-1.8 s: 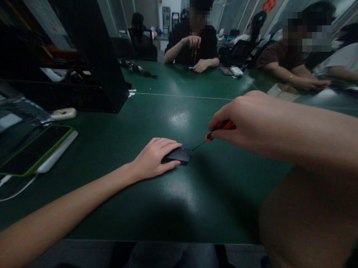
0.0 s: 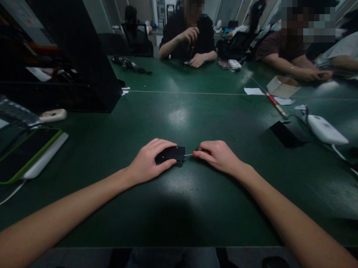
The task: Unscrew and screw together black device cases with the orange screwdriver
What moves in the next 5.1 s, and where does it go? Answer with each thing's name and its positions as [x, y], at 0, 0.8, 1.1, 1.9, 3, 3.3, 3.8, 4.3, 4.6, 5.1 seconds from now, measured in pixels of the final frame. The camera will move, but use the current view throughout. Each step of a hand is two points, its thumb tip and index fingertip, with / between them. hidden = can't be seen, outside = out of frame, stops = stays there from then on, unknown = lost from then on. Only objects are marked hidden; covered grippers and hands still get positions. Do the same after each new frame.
orange and black screwdriver: [197, 154] [191, 150] [191, 150] [187, 150] [188, 148] [188, 149] [194, 144] [192, 145] [187, 146] [187, 146]
black case base with green circuit board: [170, 160] [169, 160] [170, 159] [171, 164] [171, 165] [170, 165] [169, 160] [169, 160] [169, 160] [224, 163]
flat black case lid: [170, 154] [169, 153] [170, 154] [171, 157] [170, 158] [170, 158] [162, 136] [159, 135] [158, 136] [160, 138]
left hand: [175, 160]/[177, 146] [164, 160]/[165, 146] [164, 160]/[166, 146] [165, 165]/[168, 149] [165, 167]/[168, 149] [164, 167]/[169, 149] [152, 136]/[157, 135] [152, 133]/[151, 147] [151, 132]/[153, 143] [152, 134]/[156, 142]
right hand: [193, 153]/[200, 157] [191, 155]/[189, 150] [191, 155]/[188, 152] [189, 155]/[185, 149] [190, 151]/[185, 147] [188, 152]/[183, 148] [196, 149]/[192, 143] [195, 150]/[192, 145] [182, 162]/[180, 146] [228, 172]/[225, 157]

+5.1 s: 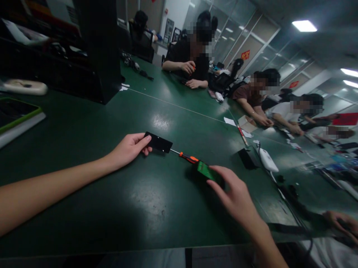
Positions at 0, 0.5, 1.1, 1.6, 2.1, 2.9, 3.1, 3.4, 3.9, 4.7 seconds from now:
black case base with green circuit board: [208, 173] [271, 190] [266, 188] stops
flat black case lid: [158, 143] [160, 145] [160, 159] [268, 174] [269, 182] stops
left hand: [153, 137]/[153, 146] [156, 144]/[157, 147] [157, 160]/[164, 160] [159, 157]/[163, 158] stops
right hand: [211, 181]/[210, 168] [266, 188]/[268, 186] [168, 166]/[158, 157] [264, 176]/[265, 171] [270, 186]/[271, 180] unknown

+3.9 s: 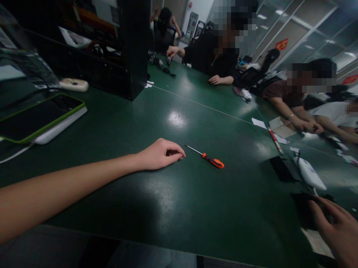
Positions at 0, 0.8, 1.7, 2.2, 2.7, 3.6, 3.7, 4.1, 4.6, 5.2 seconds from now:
orange and black screwdriver: [207, 157] [207, 157] [207, 157] [207, 157] [207, 157] [207, 157] [206, 157] [225, 136] [221, 135] [214, 136]
flat black case lid: [312, 203] [314, 202] [316, 203] [315, 202] [317, 203] [321, 205] stops
closed black device case: [283, 169] [283, 169] [283, 169] [283, 169] [274, 164] [188, 167] [189, 167] [189, 155] stops
left hand: [182, 156]/[186, 158] [182, 156]/[186, 158] [182, 157]/[186, 158] [182, 156]/[185, 158] [182, 157]/[186, 159] [184, 170]/[191, 158] [184, 171]/[193, 159] [191, 160]/[194, 150] stops
right hand: [311, 205]/[311, 199] [308, 200]/[305, 193] [310, 200]/[311, 198] [308, 195]/[311, 196] [270, 163]/[278, 166] [209, 162]/[209, 155] [209, 160]/[209, 155] [227, 135]/[229, 134] [221, 127]/[222, 130] [214, 124]/[213, 125]

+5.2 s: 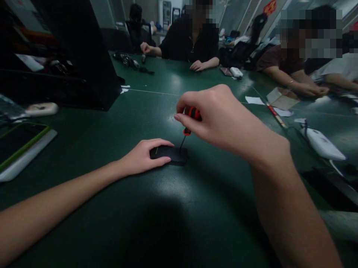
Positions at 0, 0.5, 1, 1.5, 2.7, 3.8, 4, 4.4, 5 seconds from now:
orange and black screwdriver: [188, 129] [187, 128] [186, 130] [186, 131] [177, 125] [162, 135] [162, 135] [161, 139] [158, 140]
right hand: [177, 116]/[179, 117] [180, 113]/[175, 107] [177, 118]/[172, 110] [180, 124]/[169, 117] [180, 128]/[161, 96] [159, 132]/[150, 113] [163, 127]/[145, 113] [148, 121]/[148, 124] [157, 112]/[161, 116]

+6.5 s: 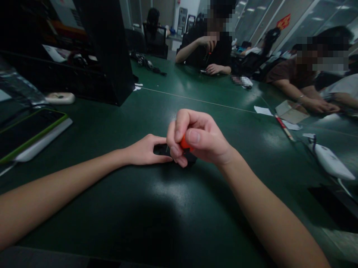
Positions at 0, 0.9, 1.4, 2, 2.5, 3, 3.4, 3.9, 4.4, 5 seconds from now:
orange and black screwdriver: [183, 144] [189, 142] [183, 146] [188, 133] [210, 146] [230, 157] [229, 156] [227, 154] [226, 153] [218, 150]
left hand: [172, 161]/[179, 150] [172, 160]/[178, 150] [173, 160]/[175, 152] [173, 159]/[178, 150] [176, 162]/[179, 151] [180, 162]/[183, 152] stops
right hand: [189, 133]/[183, 137] [209, 105]/[186, 144] [187, 123]/[186, 126] [190, 104]/[184, 121] [213, 138]/[224, 135] [238, 146]/[247, 148] [237, 145]/[245, 147] [236, 142]/[244, 145] [234, 139]/[241, 143] [220, 139]/[224, 142]

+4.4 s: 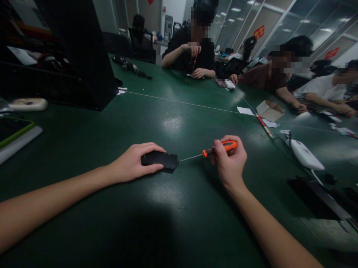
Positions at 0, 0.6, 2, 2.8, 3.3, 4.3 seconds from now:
orange and black screwdriver: [208, 153] [201, 151] [209, 158] [208, 160] [204, 163] [194, 165]
right hand: [214, 139]/[221, 142] [202, 139]/[207, 143] [214, 147]/[217, 156] [214, 147]/[217, 157] [207, 157]/[211, 158] [190, 169]/[198, 166]

